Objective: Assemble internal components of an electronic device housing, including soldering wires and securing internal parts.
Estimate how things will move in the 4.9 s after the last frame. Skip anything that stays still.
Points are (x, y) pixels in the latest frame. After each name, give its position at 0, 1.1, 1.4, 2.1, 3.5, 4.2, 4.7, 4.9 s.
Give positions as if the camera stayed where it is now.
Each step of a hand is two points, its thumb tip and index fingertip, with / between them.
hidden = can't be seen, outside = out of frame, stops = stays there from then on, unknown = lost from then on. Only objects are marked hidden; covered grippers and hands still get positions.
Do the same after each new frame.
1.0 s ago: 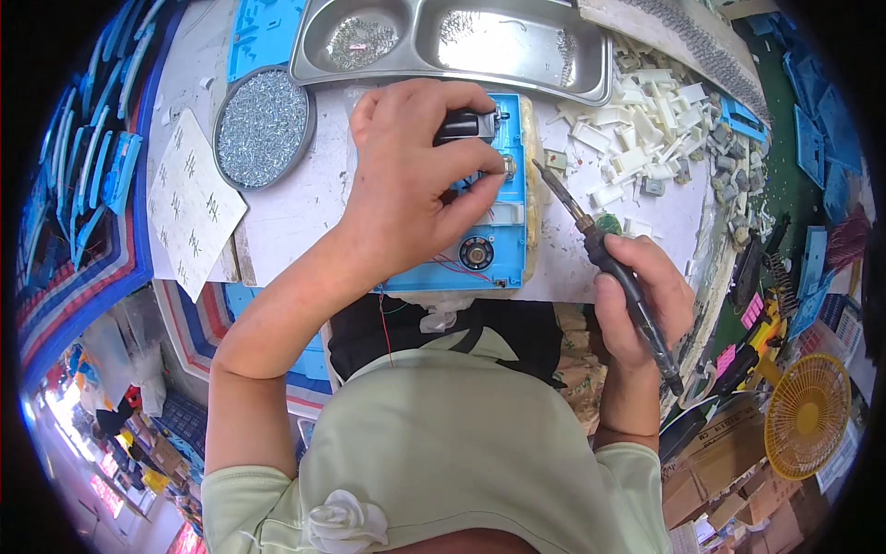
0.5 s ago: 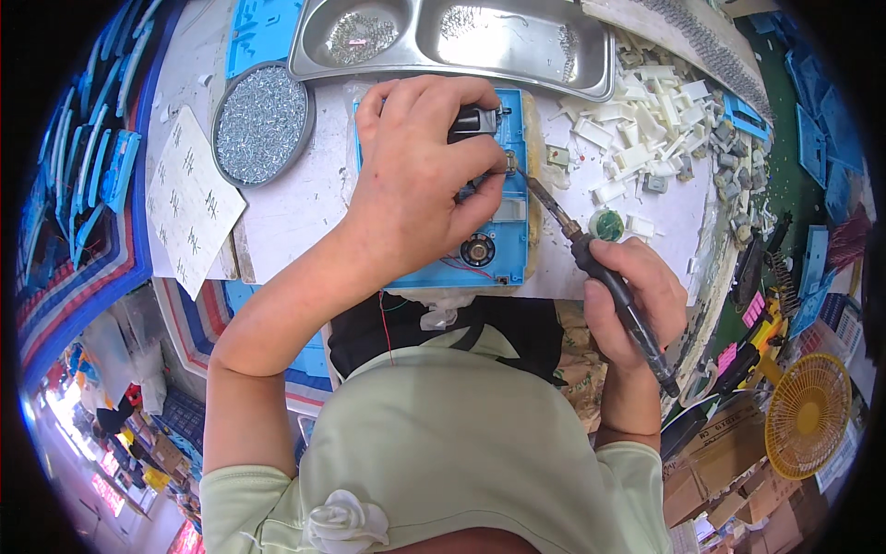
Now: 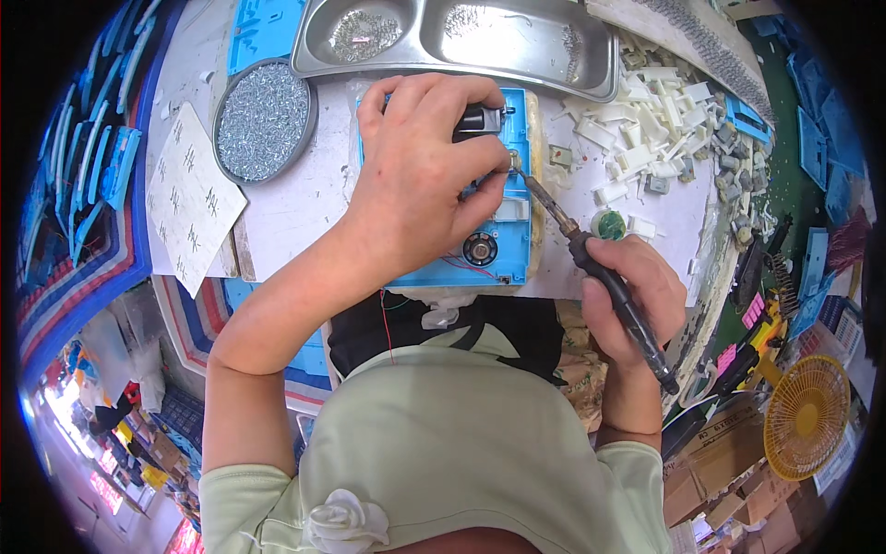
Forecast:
black soldering iron: (592, 265) (626, 263) (631, 259) (510, 166) (572, 235) (544, 230) stops
thin red and blue wire pair: (469, 188) (472, 181) (472, 183) (473, 187) (428, 154) stops
left hand: (483, 177)/(488, 166) (428, 165)/(453, 145) (452, 196)/(479, 180) (451, 193)/(451, 181) (436, 153)/(423, 146) stops
right hand: (581, 274)/(597, 240) (613, 273)/(633, 238) (621, 269)/(643, 235) (490, 198)/(495, 125) (556, 242)/(572, 213) (530, 237)/(530, 212) (534, 239)/(535, 215) (536, 240)/(537, 215)

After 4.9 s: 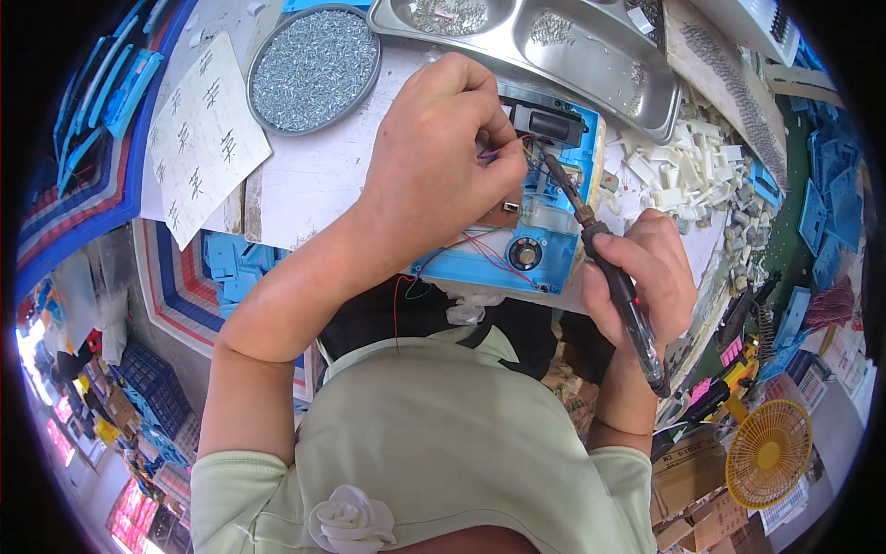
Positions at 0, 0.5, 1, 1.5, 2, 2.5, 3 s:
black soldering iron: (602, 251) (602, 249) (599, 243) (600, 238) (610, 257) (619, 258) (605, 249)
right hand: (584, 256)/(601, 236) (586, 247)/(602, 225) (582, 240)/(597, 218) (580, 240)/(600, 215) (590, 259)/(615, 234) (597, 260)/(624, 233) (585, 254)/(608, 229)

